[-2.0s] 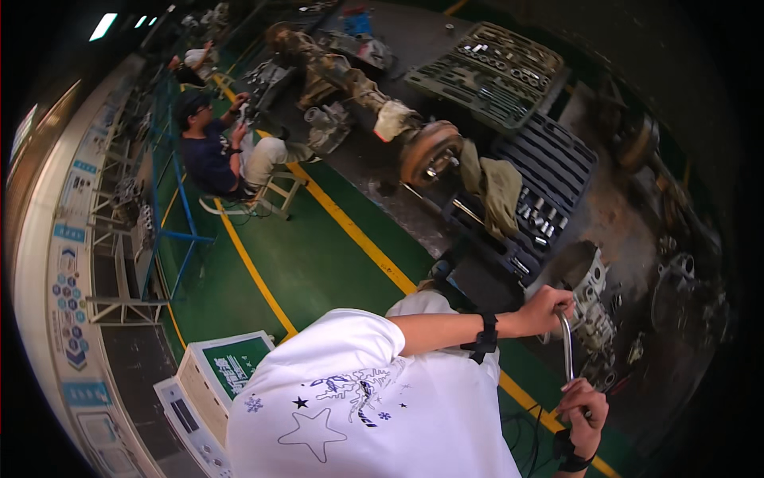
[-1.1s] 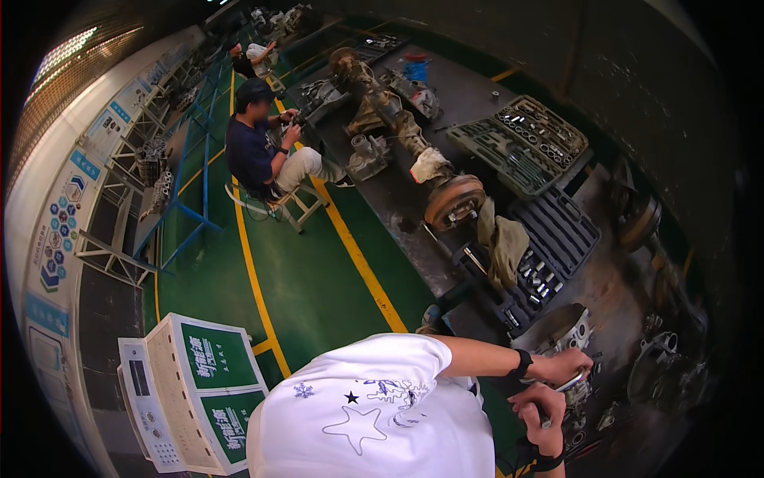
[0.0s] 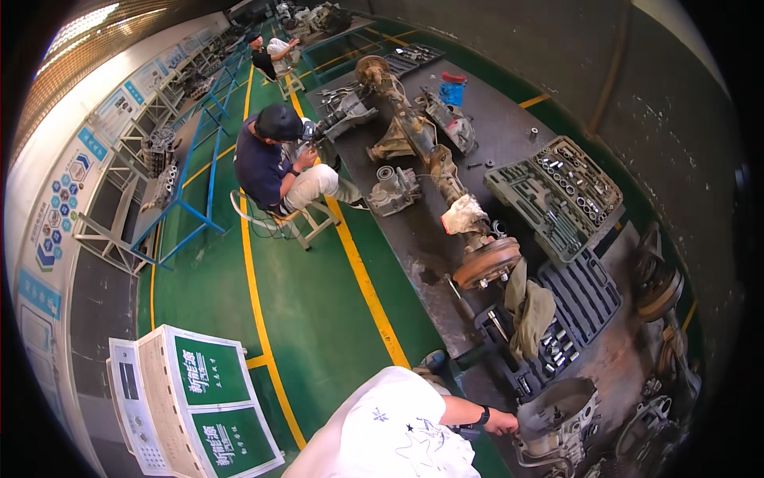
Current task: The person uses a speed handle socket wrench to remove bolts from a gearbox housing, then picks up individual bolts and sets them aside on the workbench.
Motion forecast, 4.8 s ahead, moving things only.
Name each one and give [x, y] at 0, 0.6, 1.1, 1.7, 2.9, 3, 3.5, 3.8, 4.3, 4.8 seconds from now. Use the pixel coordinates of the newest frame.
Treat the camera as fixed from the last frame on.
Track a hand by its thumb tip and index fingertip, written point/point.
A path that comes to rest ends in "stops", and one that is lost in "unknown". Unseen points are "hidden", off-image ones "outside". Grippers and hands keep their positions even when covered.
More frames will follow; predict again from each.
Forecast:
chrome speed handle wrench: hidden hidden hidden outside outside outside [477, 465] [414, 475] outside outside
left hand: [510, 432]/[510, 430] [538, 434]/[534, 438] [533, 434]/[528, 437] [524, 433]/[522, 439] outside outside [493, 463]/[473, 469] [431, 473]/outside outside outside
right hand: outside outside outside outside outside outside [592, 474]/[591, 472] [604, 452]/[603, 452] [606, 450]/[604, 451] [596, 440]/[600, 435]

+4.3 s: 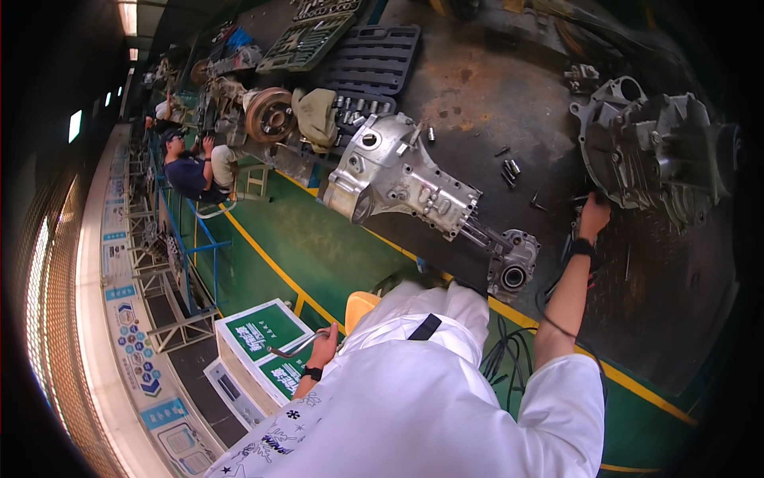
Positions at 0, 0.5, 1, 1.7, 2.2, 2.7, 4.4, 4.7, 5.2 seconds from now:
chrome speed handle wrench: [320, 333] [347, 339] [356, 329] [340, 288] [354, 311] [354, 297] [343, 305] [344, 304] [316, 282]
long dark bolt: [579, 198] [386, 177] [368, 171] [344, 179] [360, 175] [383, 188] [352, 209] [343, 205] hidden
left hand: [335, 320]/[334, 338] [357, 323]/[359, 338] [363, 316]/[365, 328] [348, 278]/[353, 291] [361, 302]/[367, 316] [361, 289]/[364, 304] [352, 295]/[353, 310] [354, 294]/[362, 304] [332, 281]/[333, 287]
right hand: [592, 189]/[598, 193] [431, 167]/[435, 157] [439, 154]/[446, 146] [420, 164]/[424, 155] [429, 167]/[429, 155] [439, 175]/[459, 178] [411, 203]/[409, 194] [412, 199]/[416, 193] [302, 290]/[301, 254]

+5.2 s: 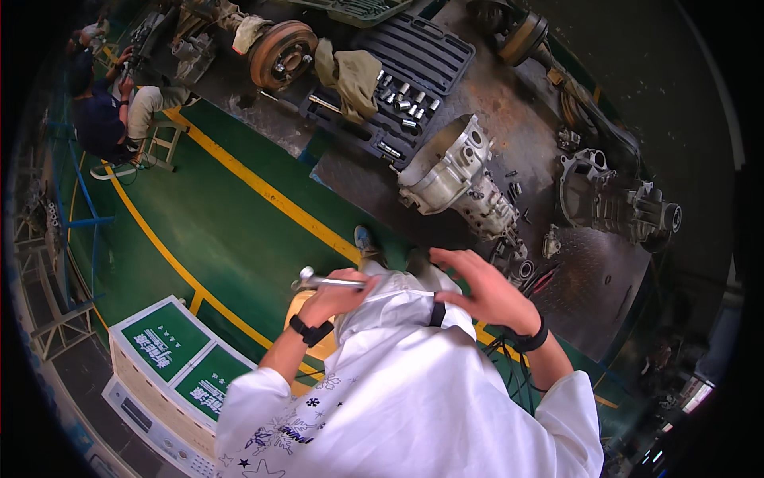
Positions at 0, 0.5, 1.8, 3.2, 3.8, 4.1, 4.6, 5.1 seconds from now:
chrome speed handle wrench: [344, 284] [557, 302] [554, 269] [538, 252] [532, 230] [548, 199] [524, 139] [521, 242]
left hand: [377, 281]/[367, 288] [546, 314]/[539, 310] [553, 275]/[544, 274] [535, 247]/[535, 235] [525, 233]/[528, 215] [563, 197]/[560, 184] [519, 151]/[526, 140] [513, 245]/[514, 235]
right hand: [443, 290]/[440, 246] [607, 269]/[596, 274] [568, 199]/[567, 209] [604, 209]/[602, 219] [601, 209]/[597, 217] [551, 206]/[550, 212] [564, 230]/[559, 227] [604, 201]/[597, 202]

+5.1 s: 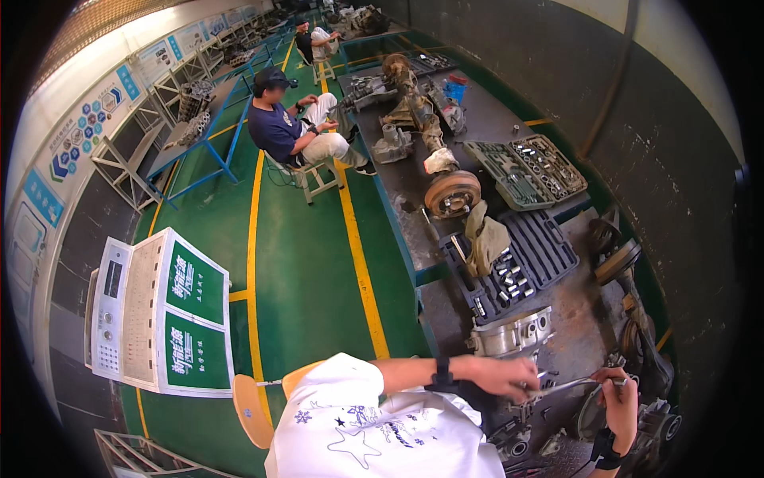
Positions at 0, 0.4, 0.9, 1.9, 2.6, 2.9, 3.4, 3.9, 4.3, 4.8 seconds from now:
chrome speed handle wrench: [534, 392] [584, 340] [540, 366] [565, 323] [542, 320] [558, 314] [556, 406] [569, 361] [551, 379] [547, 410]
left hand: [526, 395]/[531, 390] [573, 355]/[584, 338] [530, 374]/[533, 368] [556, 334]/[560, 314] [527, 329]/[534, 320] [553, 322]/[555, 303] [547, 413]/[542, 406] [573, 373]/[574, 365] [536, 391]/[537, 388] [539, 419]/[538, 419]
right hand: [605, 377]/[600, 377] [554, 378]/[555, 371] [599, 380]/[597, 377] [571, 376]/[566, 373] [598, 343]/[598, 345] [580, 364]/[580, 359] [589, 347]/[591, 346] [564, 359]/[564, 362] [612, 375]/[608, 382] [595, 349]/[586, 365]

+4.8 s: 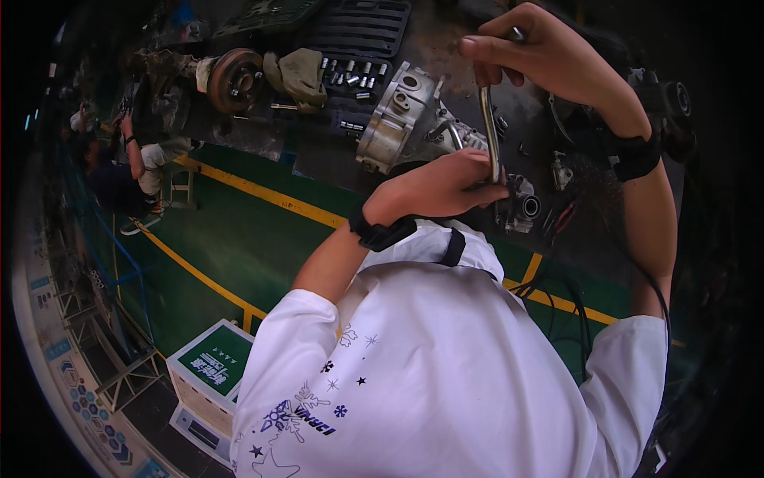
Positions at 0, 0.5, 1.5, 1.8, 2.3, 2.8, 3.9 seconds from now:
chrome speed handle wrench: [494, 173] [436, 130] [492, 163] [410, 49] [457, 78] [497, 88] [544, 104]
left hand: [502, 186]/[502, 183] [474, 113]/[471, 83] [493, 171]/[490, 162] [426, 44]/[416, 47] [469, 76]/[462, 55] [509, 69]/[489, 90] [566, 87]/[553, 106]
right hand: [462, 47]/[481, 78] [396, 133]/[419, 133] [490, 64]/[514, 81] [425, 133]/[435, 130] [415, 103]/[429, 107] [416, 148]/[441, 164] [589, 228]/[541, 239]

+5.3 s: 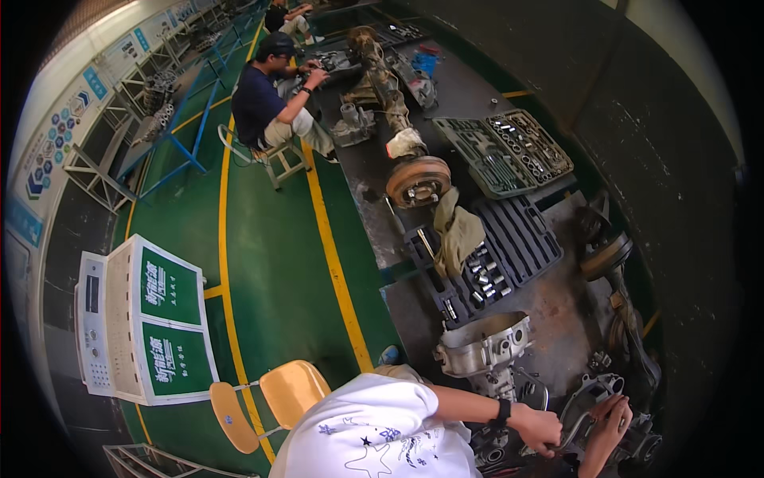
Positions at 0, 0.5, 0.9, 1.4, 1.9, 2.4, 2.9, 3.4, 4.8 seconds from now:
chrome speed handle wrench: [552, 440] [594, 369] [546, 436] [538, 388] [568, 421] [551, 360] [539, 425] [530, 422] [546, 431]
left hand: [546, 451]/[544, 439] [587, 364]/[598, 350] [529, 437]/[531, 430] [524, 385]/[530, 380] [564, 425]/[569, 417] [551, 347]/[546, 343] [536, 404]/[547, 404] [528, 424]/[528, 418] [537, 432]/[535, 428]
right hand: [625, 398]/[605, 415] [547, 414]/[548, 419] [605, 388]/[599, 396] [606, 400]/[600, 401] [585, 381]/[585, 379] [576, 420]/[579, 418] [601, 386]/[600, 389] [603, 378]/[600, 383] [619, 379]/[610, 388]

